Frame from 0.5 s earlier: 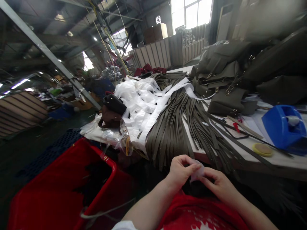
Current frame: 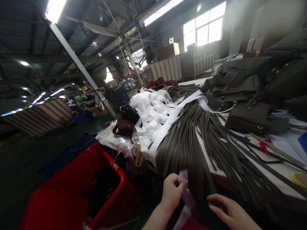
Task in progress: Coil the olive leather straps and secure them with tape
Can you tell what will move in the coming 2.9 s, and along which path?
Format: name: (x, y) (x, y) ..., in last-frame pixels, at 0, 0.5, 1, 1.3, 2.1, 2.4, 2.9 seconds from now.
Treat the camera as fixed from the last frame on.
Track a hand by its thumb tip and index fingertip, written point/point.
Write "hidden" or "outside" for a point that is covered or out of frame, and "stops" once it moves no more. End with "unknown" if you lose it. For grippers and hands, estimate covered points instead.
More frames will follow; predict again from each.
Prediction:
translucent white sleeve: (188, 201) (185, 207) (185, 212) (201, 208) (198, 206) (194, 202) (206, 202)
olive leather strap: hidden hidden hidden (199, 158) (216, 158) (259, 162) (265, 164)
left hand: (186, 181)/(184, 188) (175, 177)/(178, 182) (173, 177)/(176, 182) (196, 198)/(197, 206) (198, 207)/(200, 208) (204, 204)/(204, 207) (213, 212)/(205, 214)
right hand: (209, 207)/(204, 202) (211, 207)/(208, 207) (213, 203)/(210, 203) (196, 176)/(200, 183) (213, 161)/(208, 159) (246, 171)/(242, 161) (249, 171)/(246, 165)

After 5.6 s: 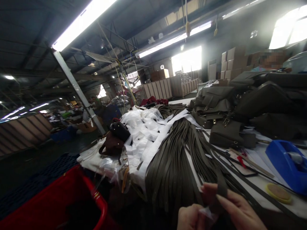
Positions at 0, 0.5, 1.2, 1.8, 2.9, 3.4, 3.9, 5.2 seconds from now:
translucent white sleeve: hidden (209, 217) (198, 210) (201, 212) (195, 185) (199, 181) (198, 160) outside
olive leather strap: hidden (239, 185) (207, 173) (217, 170) (200, 135) (205, 130) (203, 120) outside

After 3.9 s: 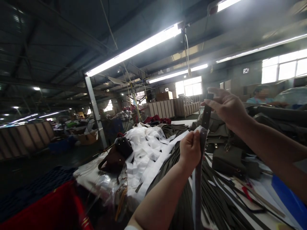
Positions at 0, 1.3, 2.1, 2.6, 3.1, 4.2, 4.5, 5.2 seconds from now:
translucent white sleeve: (198, 179) outside (212, 218) outside (187, 227) (196, 207) (186, 217) (194, 200)
olive leather strap: (202, 144) outside (212, 218) outside (187, 227) (196, 208) (187, 219) (191, 201)
left hand: (198, 131)/(198, 142) outside (193, 219)/outside (194, 220)/outside (180, 198)/(185, 201) (193, 215)/(189, 205) (184, 197)/(185, 228) (183, 205)/(177, 220)
right hand: (204, 101)/(206, 90) outside (218, 221)/outside outside/(191, 217) outside (213, 223)/outside (197, 224)/(188, 195) unknown

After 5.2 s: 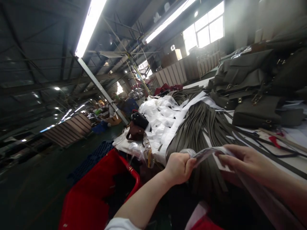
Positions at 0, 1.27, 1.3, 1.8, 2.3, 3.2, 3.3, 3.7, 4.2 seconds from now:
translucent white sleeve: (206, 153) (204, 170) (204, 171) (204, 164) (222, 198) (238, 229) (239, 228) (240, 226) hidden
olive leather strap: (204, 154) (205, 169) (204, 170) (204, 164) (222, 198) (237, 227) (238, 226) (240, 226) hidden
left hand: (195, 157)/(191, 167) (199, 161)/(199, 184) (198, 160)/(199, 183) (204, 165)/(201, 174) (221, 177)/(228, 184) (241, 212)/(245, 216) (242, 214)/(247, 218) (237, 206)/(240, 216) unknown

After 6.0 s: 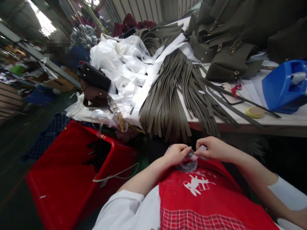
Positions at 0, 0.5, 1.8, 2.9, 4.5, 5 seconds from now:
translucent white sleeve: (188, 163) (189, 164) (188, 162) (189, 153) (188, 141) (192, 138)
olive leather strap: (188, 163) (189, 164) (188, 162) (188, 153) (188, 141) (192, 139)
small white paper strip: (201, 150) (194, 151) (191, 151) (194, 153) (190, 137) (192, 137)
left hand: (191, 148)/(191, 154) (192, 153)/(192, 156) (192, 155)/(187, 152) (196, 159)/(195, 154) (192, 131)/(189, 130) unknown
right hand: (196, 153)/(200, 154) (187, 142)/(192, 151) (189, 153)/(191, 152) (197, 151)/(193, 151) (225, 122)/(220, 112) (305, 87)/(297, 93)

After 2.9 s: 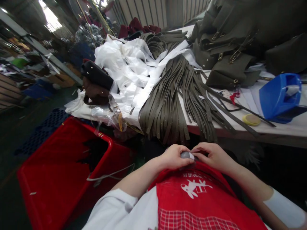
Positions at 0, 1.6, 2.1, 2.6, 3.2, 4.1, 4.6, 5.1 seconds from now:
translucent white sleeve: (186, 156) (186, 144) (190, 141) (193, 139) (192, 133) (192, 136) (198, 135) (201, 137)
olive leather strap: (186, 156) (186, 144) (189, 142) (193, 140) (191, 134) (192, 136) (197, 136) (199, 137)
small white paper strip: (191, 157) (188, 140) (190, 141) (192, 141) (194, 136) (190, 136) (193, 137) hidden
left hand: (193, 162)/(192, 158) (191, 134)/(187, 133) unknown
right hand: (194, 154)/(191, 154) (222, 128)/(218, 118) (298, 100)/(291, 104) (295, 116)/(289, 123) (202, 143)/(200, 146) (193, 139)/(194, 145) (197, 141)/(193, 142) unknown

